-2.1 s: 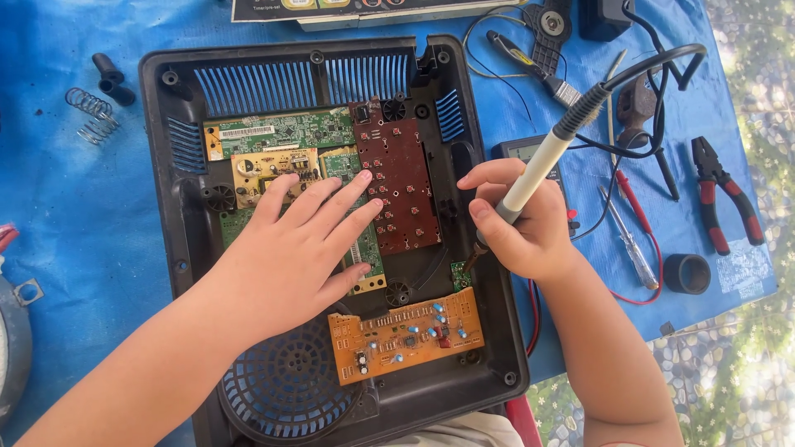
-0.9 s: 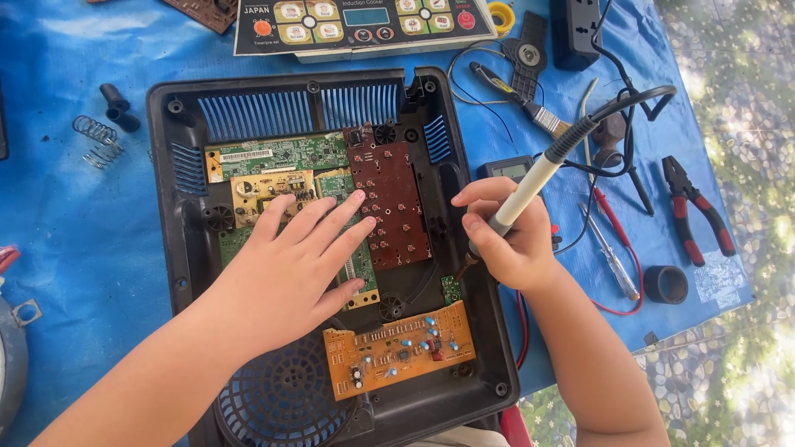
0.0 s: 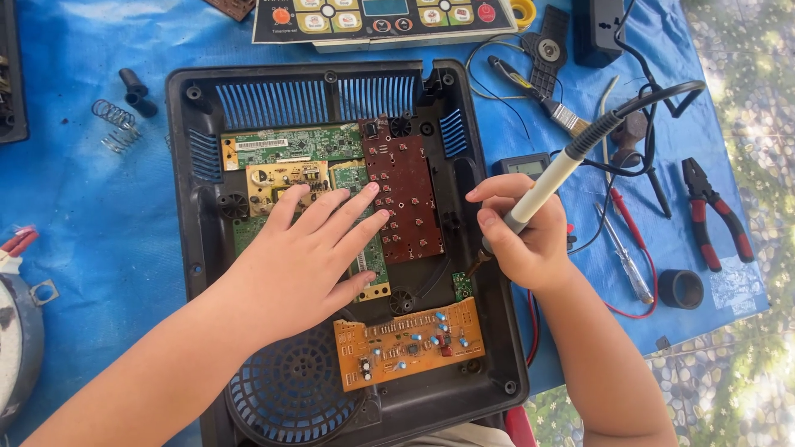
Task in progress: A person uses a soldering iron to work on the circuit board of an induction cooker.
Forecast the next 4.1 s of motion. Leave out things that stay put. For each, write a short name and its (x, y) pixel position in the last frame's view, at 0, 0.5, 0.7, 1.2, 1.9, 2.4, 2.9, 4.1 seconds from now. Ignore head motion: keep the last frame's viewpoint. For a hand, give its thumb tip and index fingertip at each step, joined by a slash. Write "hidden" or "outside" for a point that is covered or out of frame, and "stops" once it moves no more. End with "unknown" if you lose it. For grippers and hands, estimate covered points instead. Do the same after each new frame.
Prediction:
cream-handled soldering iron: (547, 186) (573, 199) (591, 215) (539, 245) (528, 254) (527, 253) (529, 254) (529, 262)
left hand: (373, 278)/(384, 211) (371, 278)/(383, 210) (369, 270)/(383, 213) (398, 361)/(365, 296) (388, 344)/(351, 308) (381, 338)/(346, 310) stops
right hand: (486, 211)/(474, 200) (507, 216)/(496, 202) (513, 238)/(504, 223) (461, 275)/(447, 248) (450, 279)/(437, 254) (451, 277)/(437, 254) (451, 276)/(438, 253) (449, 290)/(433, 257)

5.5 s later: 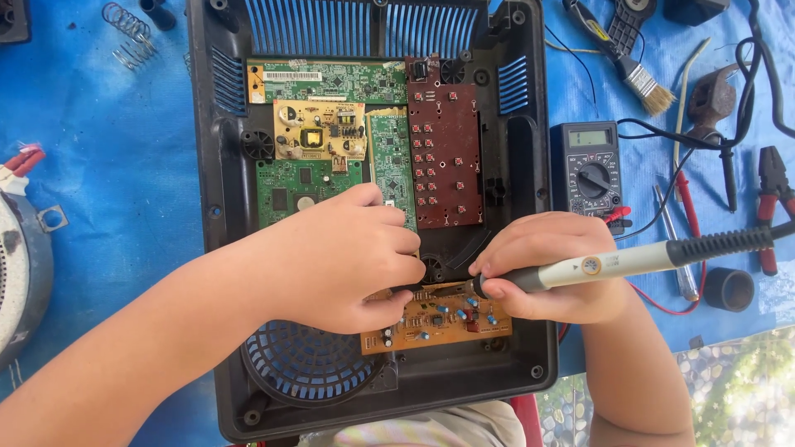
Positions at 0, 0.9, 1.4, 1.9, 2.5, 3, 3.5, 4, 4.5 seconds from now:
cream-handled soldering iron: (601, 266) (586, 261) (583, 256) (584, 257) (635, 229) (584, 236) (574, 237) (595, 237) (601, 259)
left hand: (409, 299)/(373, 289) (390, 292)/(379, 293) (417, 297)/(380, 296) (416, 295)/(379, 294) (410, 300)/(387, 288) stops
right hand: (480, 284)/(489, 277) (485, 293)/(477, 272) (486, 290)/(479, 267) (488, 289)/(478, 266) (536, 252)/(515, 254) (509, 262)/(479, 264) (503, 260)/(472, 262) (514, 263)/(487, 265) (508, 272)/(484, 277)

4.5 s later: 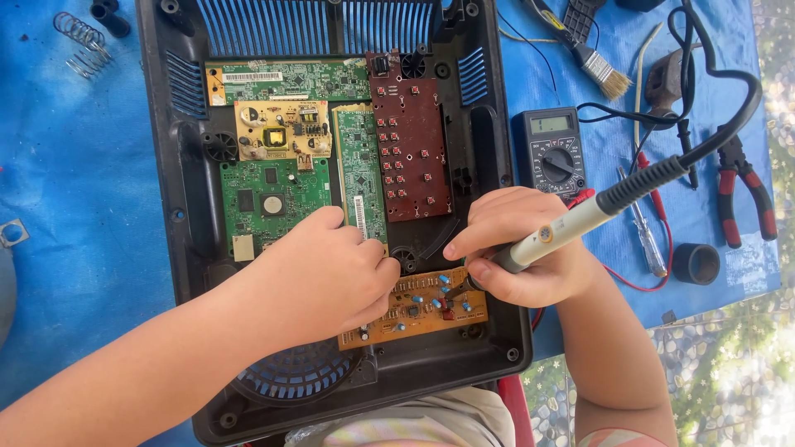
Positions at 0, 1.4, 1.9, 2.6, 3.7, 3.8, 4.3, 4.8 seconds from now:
cream-handled soldering iron: (556, 233) (542, 226) (568, 235) (567, 238) (559, 245) (563, 245) (558, 245) (554, 248)
right hand: (470, 253)/(449, 260) (467, 251)/(434, 233) (476, 252)/(448, 229) (471, 257)/(443, 234) (460, 265)/(433, 242) (462, 267)/(436, 241) (458, 269)/(431, 242) (456, 275)/(429, 245)

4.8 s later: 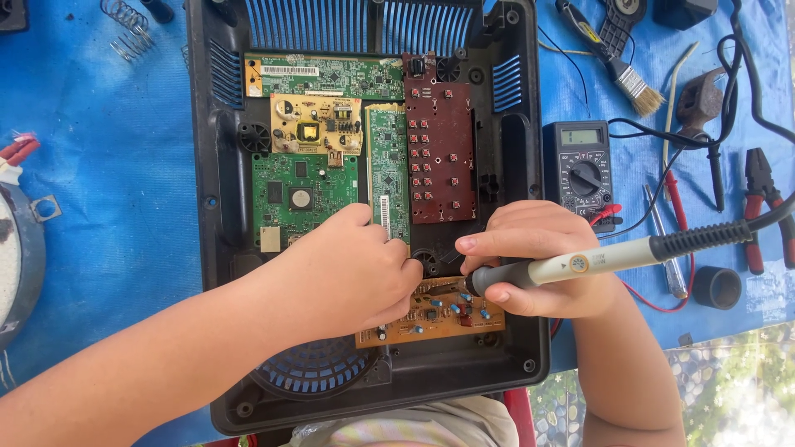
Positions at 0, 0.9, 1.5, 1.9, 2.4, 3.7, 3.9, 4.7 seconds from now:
cream-handled soldering iron: (590, 262) (591, 263) (592, 264) (589, 266) (588, 268) (576, 259) (572, 257) (577, 278)
right hand: (485, 282)/(459, 250) (484, 285)/(457, 254) (485, 286)/(459, 254) (481, 289)/(456, 255) (481, 288)/(455, 256) (487, 274)/(453, 220) (488, 280)/(453, 212) (491, 284)/(454, 235)

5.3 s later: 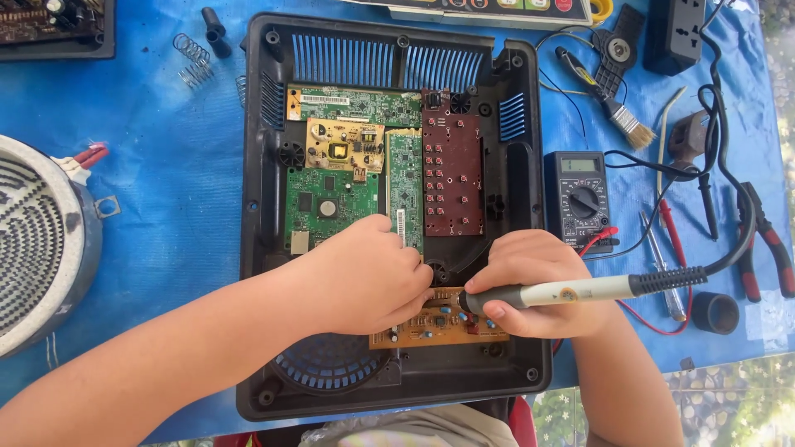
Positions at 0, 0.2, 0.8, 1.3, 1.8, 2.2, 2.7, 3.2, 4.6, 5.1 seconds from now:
cream-handled soldering iron: (575, 291) (571, 293) (571, 295) (569, 295) (566, 295) (559, 282) (559, 269) stops
right hand: (486, 297)/(466, 292) (480, 303)/(465, 296) (479, 304)/(463, 297) (477, 304)/(465, 297) (478, 302)/(462, 294) (469, 299)/(459, 299) stops

